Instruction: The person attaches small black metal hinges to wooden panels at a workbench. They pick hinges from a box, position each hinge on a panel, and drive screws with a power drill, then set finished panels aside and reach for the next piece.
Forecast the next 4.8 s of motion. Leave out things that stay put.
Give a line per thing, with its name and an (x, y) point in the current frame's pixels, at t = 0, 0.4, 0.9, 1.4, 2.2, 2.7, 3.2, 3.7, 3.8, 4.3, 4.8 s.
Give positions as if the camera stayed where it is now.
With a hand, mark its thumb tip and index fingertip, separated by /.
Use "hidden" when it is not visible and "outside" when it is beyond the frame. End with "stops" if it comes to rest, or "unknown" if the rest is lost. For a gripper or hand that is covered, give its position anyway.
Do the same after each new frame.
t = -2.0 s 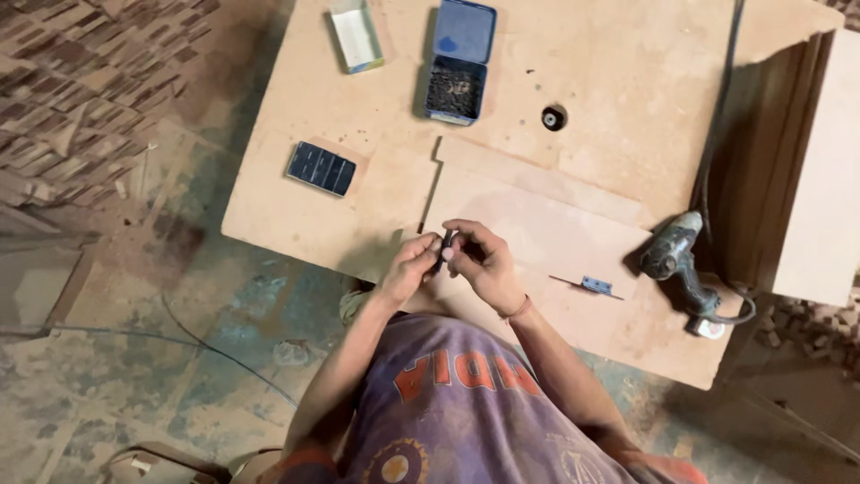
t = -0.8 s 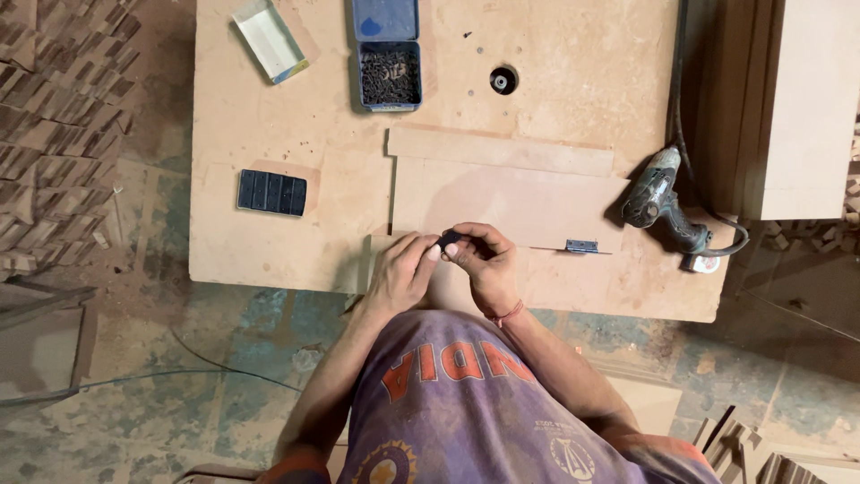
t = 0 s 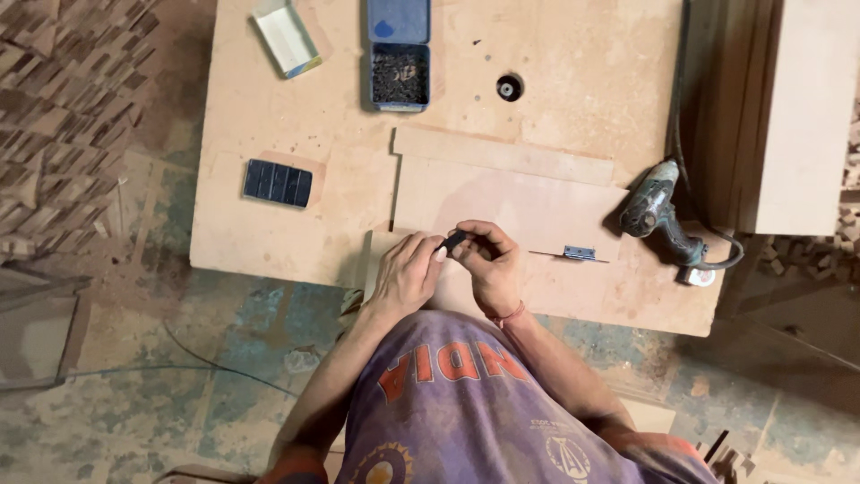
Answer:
small black hinge: (453, 242) (484, 228) (470, 223) (488, 232) (460, 228) (447, 192) (447, 194) (426, 209) (420, 209) (409, 209) (428, 227)
left hand: (438, 254)/(438, 242) (482, 232)/(483, 222) (465, 226)/(466, 215) (488, 232)/(491, 222) (459, 209)/(453, 225) (435, 169)/(435, 183) (408, 156)/(406, 165) (370, 172)/(373, 181) (369, 173)/(373, 183) (343, 174)/(344, 162) (334, 185)/(337, 186)
right hand: (456, 250)/(460, 229) (494, 233)/(499, 212) (478, 228)/(484, 207) (496, 231)/(500, 215) (482, 244)/(474, 222) (473, 203)/(466, 183) (465, 199)/(457, 183) (432, 213)/(424, 198) (427, 211)/(418, 196) (410, 207)/(404, 193) (619, 209)/(656, 167)

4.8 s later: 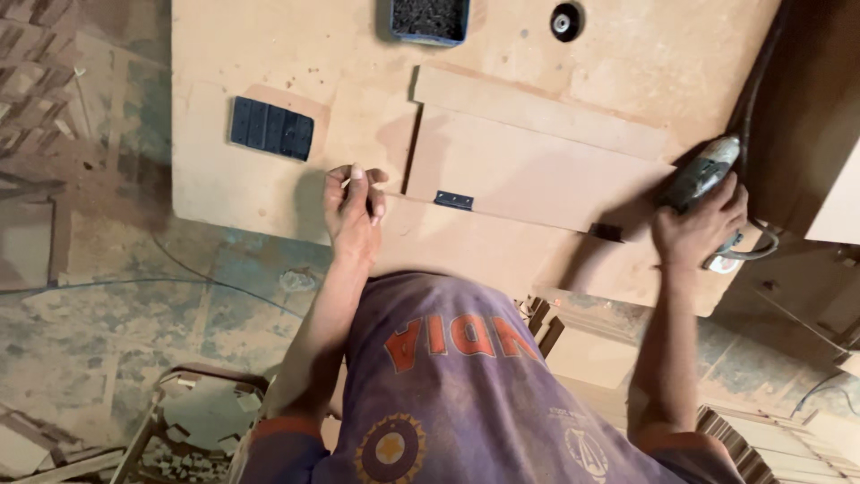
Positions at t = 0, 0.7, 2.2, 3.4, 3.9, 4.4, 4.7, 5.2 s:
corded power drill: (704, 181) (690, 195) (533, 281) (543, 286) (533, 289) stops
small black hinge: (453, 200) (453, 200) hidden (470, 196) (467, 197) (465, 186) stops
left hand: (357, 167)/(360, 166) (452, 186)/(455, 197) (482, 187)/(491, 197) (461, 222)/(468, 191) (451, 228)/(462, 196) (453, 207)/(462, 177) (458, 203)/(462, 177) (454, 212)/(456, 182)
right hand: (680, 206)/(741, 167) (660, 236)/(691, 209) (548, 298)/(544, 257) (552, 277)/(554, 238) (542, 276)/(542, 237) (541, 252)/(539, 215) (536, 258)/(533, 219) (524, 261)/(518, 223)

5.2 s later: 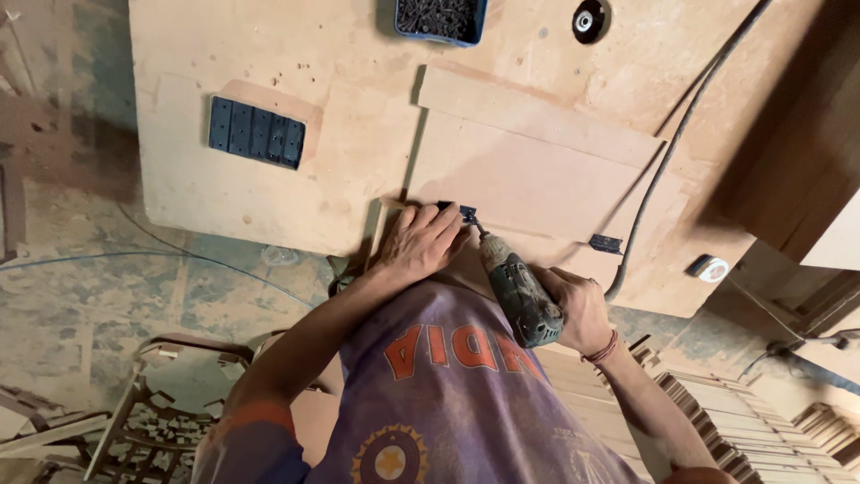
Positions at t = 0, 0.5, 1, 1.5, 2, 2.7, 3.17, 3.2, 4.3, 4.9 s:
corded power drill: (520, 292) (515, 288) (513, 284) (510, 283) (505, 269) (494, 268) (490, 275) (490, 277) (512, 339) (501, 328)
left hand: (457, 243)/(460, 213) (445, 234)/(455, 211) (444, 231)/(454, 209) (448, 232)/(452, 208) (457, 230)/(450, 207) (447, 230)/(446, 212) (450, 232)/(443, 217) (451, 233)/(443, 219) (428, 218)/(432, 238) (448, 219)/(446, 236)
right hand: (530, 307)/(526, 267) (520, 306)/(519, 263) (517, 301)/(516, 262) (509, 300)/(514, 263) (508, 286)/(516, 244) (506, 289)/(513, 244) (498, 293)/(502, 253) (497, 296)/(501, 254) (518, 345)/(517, 315) (507, 339)/(511, 314)

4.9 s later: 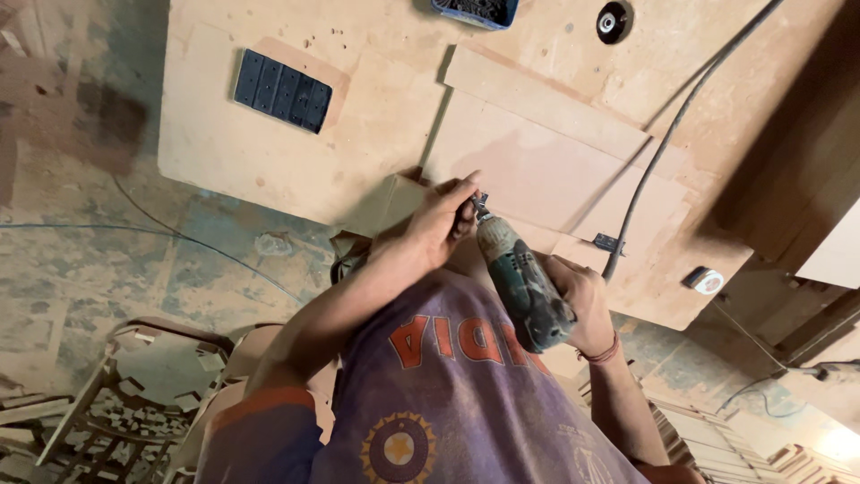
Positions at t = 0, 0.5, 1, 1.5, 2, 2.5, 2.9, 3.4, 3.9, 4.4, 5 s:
corded power drill: (524, 285) (496, 257) (494, 248) (491, 242) (502, 247) (477, 204) (481, 209) (496, 257) (527, 296) (572, 323) (563, 304)
left hand: (478, 177)/(473, 195) (456, 196)/(469, 205) (453, 190)/(463, 205) (451, 186)/(459, 202) (467, 212)/(468, 193) (499, 215)/(498, 181) (482, 237)/(494, 185) (505, 288)/(511, 230) (504, 11)/outside (541, 10)/outside (554, 5)/outside
right hand: (529, 295)/(534, 272) (499, 273)/(500, 236) (496, 263)/(497, 228) (492, 259)/(495, 224) (494, 253)/(504, 228) (465, 257)/(486, 179) (486, 239)/(490, 184) (495, 271)/(509, 235) (532, 324)/(538, 275) (573, 347)/(590, 309) (558, 337)/(571, 305)

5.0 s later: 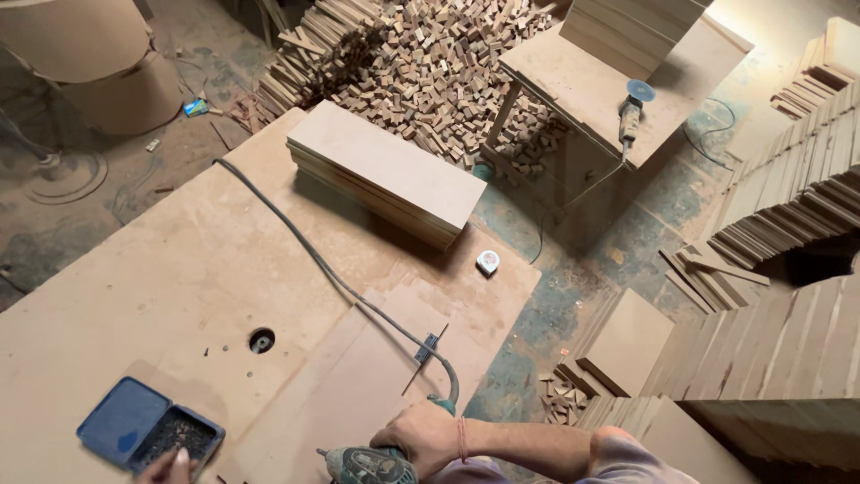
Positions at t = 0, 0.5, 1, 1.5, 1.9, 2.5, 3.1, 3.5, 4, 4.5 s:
corded power drill: (370, 467) (359, 473) (374, 474) (381, 475) (384, 482) (432, 465) (444, 459) (439, 452) (434, 447) (426, 449)
left hand: (193, 418)/(184, 422) (227, 452)/(239, 449) unknown
right hand: (397, 478)/(380, 454) outside/(363, 466) outside/(371, 476) outside/(375, 477) outside/(377, 479) outside/(351, 478) outside/(353, 482) outside/(346, 483) outside/(340, 483) outside/(358, 475)

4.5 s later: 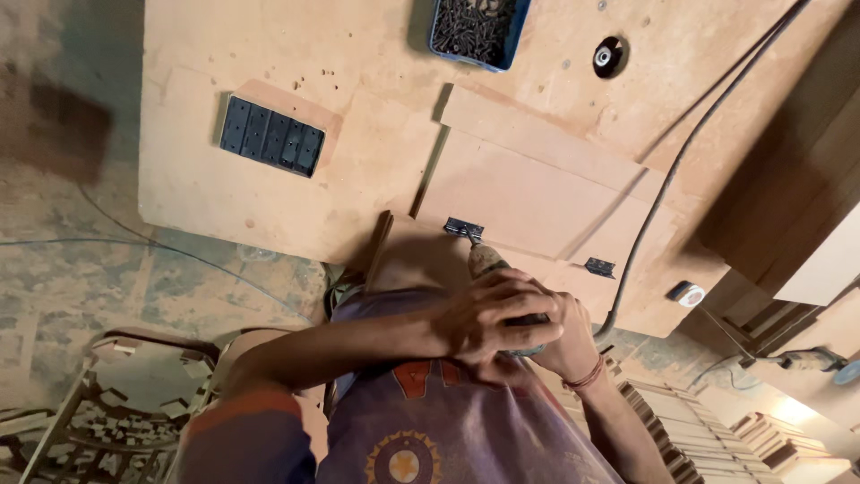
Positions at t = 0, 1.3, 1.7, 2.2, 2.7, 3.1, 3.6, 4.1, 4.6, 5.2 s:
corded power drill: (513, 309) (518, 286) (657, 93) (699, 98) stops
wide wooden panel with hinges: (544, 206) (544, 206) (544, 206) (544, 206) (544, 206) (544, 206) (553, 220) (557, 213) (554, 201) (561, 209)
plain wooden board: (437, 265) (437, 265) (457, 278) (454, 268) (353, 251) (290, 235) (290, 235) hidden hidden hidden
left hand: (529, 361)/(540, 318) (529, 357)/(545, 309) (413, 266)/(403, 233) (435, 267)/(424, 231) (303, 249)/(290, 229) (411, 265)/(417, 247) (472, 266)/(485, 258) (519, 245)/(538, 235) (509, 247)/(526, 238) (494, 261)/(510, 251)
right hand: (513, 325)/(515, 296) (536, 315)/(531, 287) (683, 169)/(702, 139) (586, 262)/(611, 253) (417, 316)/(429, 288) (543, 290)/(562, 273) (606, 302)/(607, 284) (619, 314)/(626, 307) (612, 307)/(617, 300) (612, 312)/(617, 305)

